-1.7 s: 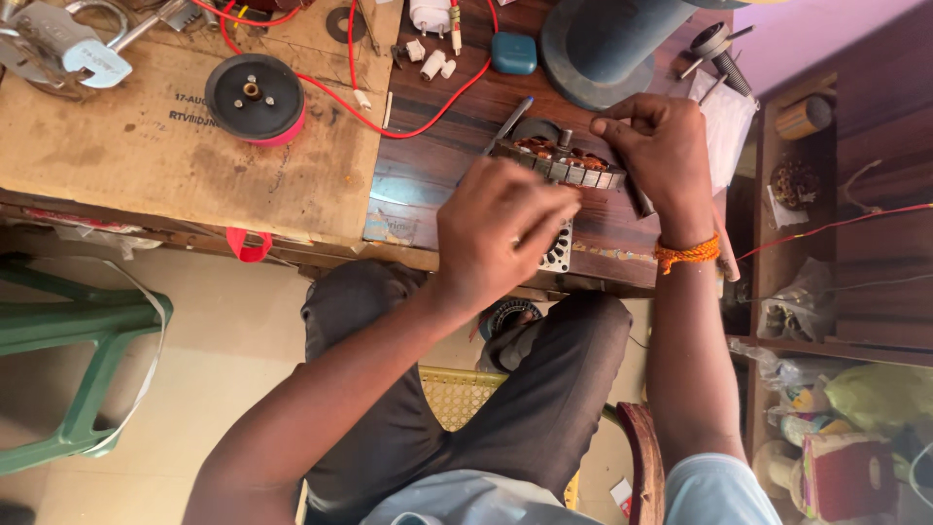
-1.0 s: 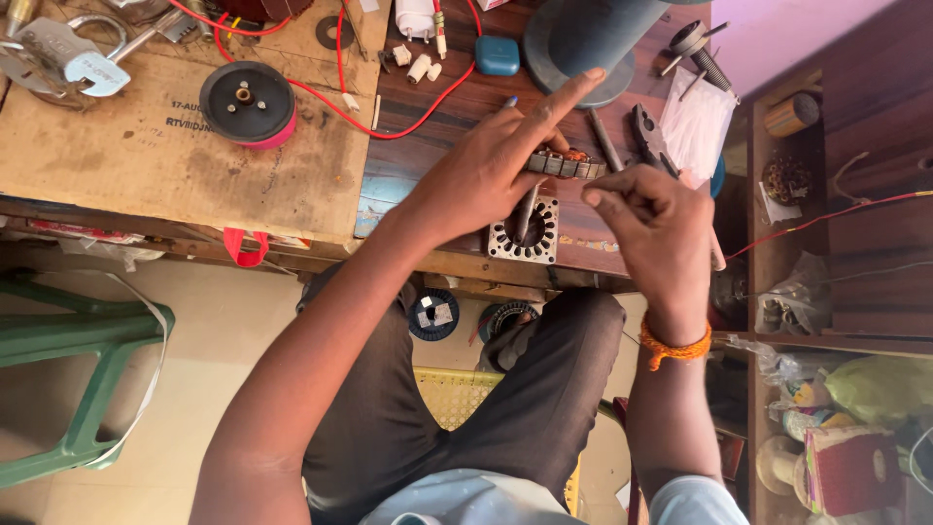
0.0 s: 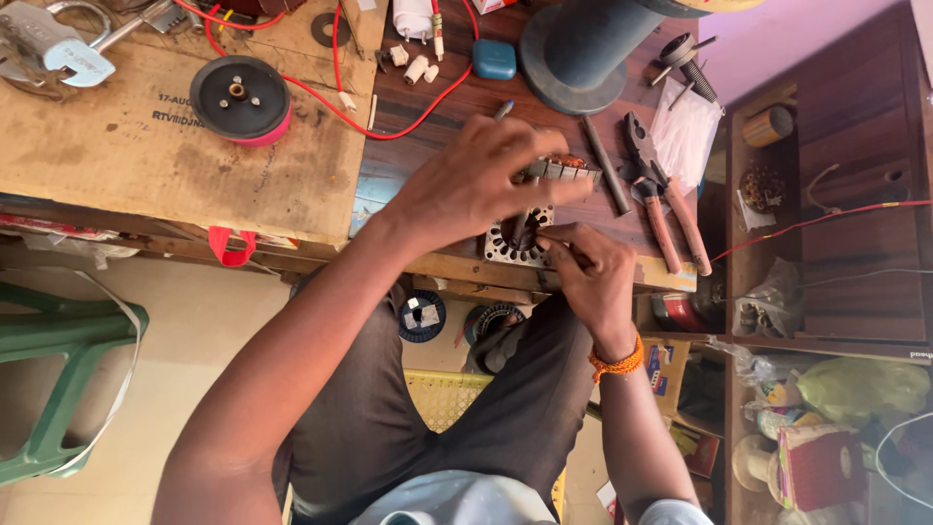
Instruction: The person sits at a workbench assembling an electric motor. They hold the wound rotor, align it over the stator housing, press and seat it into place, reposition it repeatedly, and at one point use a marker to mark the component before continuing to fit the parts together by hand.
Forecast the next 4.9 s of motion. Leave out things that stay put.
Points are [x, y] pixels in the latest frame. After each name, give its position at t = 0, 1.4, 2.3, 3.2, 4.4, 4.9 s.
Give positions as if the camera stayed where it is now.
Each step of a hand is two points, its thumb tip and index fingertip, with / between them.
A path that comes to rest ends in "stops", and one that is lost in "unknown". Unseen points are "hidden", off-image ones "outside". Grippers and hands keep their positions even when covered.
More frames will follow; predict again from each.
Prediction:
left hand: [528, 183]/[584, 173] [531, 196]/[544, 186] [541, 196]/[580, 126] [532, 197]/[517, 194] [529, 185]/[567, 127] [533, 209]/[540, 194]
right hand: [547, 244]/[547, 234] [572, 122]/[578, 120] [551, 225]/[557, 216] [563, 149]/[567, 138] [565, 211]/[568, 204] [545, 259]/[546, 250]

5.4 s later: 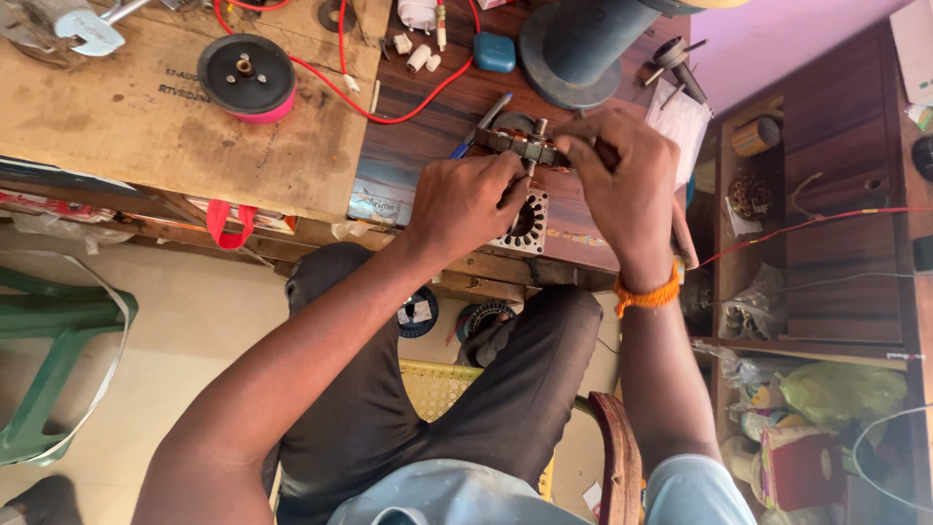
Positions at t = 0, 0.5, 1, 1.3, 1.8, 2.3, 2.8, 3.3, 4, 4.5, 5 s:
left hand: [527, 182]/[509, 179] [538, 177]/[581, 154] [522, 172]/[565, 107] [511, 172]/[569, 151] [533, 192]/[522, 188] [531, 180]/[513, 175] [531, 166]/[587, 107] [519, 165]/[569, 108] [537, 201]/[538, 194] [535, 187]/[520, 178] [519, 170]/[521, 163]
right hand: [566, 143]/[570, 133] [590, 124]/[589, 120] [585, 187]/[590, 179] [535, 219]/[538, 209] [579, 225]/[580, 202] [564, 120]/[563, 115] [623, 127]/[623, 121] [548, 209]/[551, 200] [562, 246]/[559, 229] [561, 141]/[561, 125] [583, 117]/[583, 108]

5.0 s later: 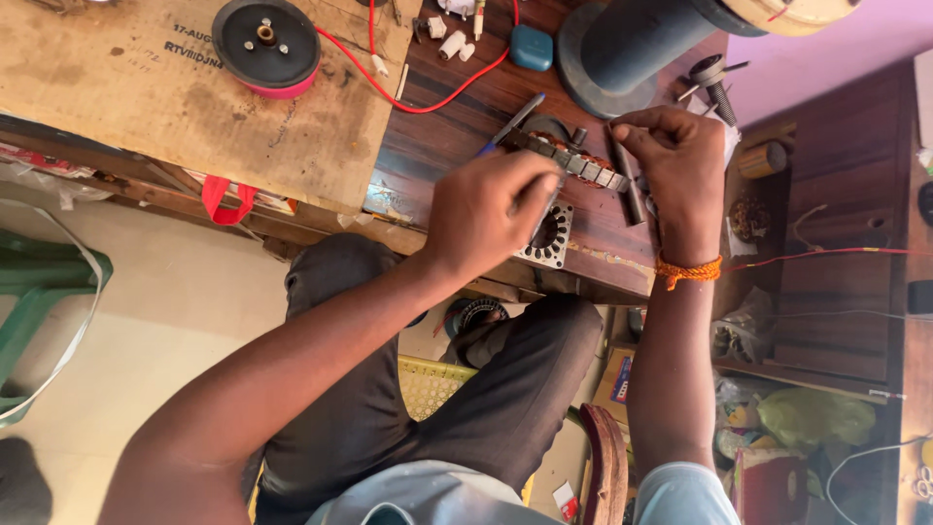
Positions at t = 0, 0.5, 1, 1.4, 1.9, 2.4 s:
left hand: [549, 180]/[553, 172] [568, 193]/[613, 85] [590, 199]/[613, 97] [575, 187]/[604, 87] stops
right hand: [618, 129]/[618, 120] [635, 182]/[639, 174] [599, 206]/[606, 195] [603, 208]/[610, 198] stops

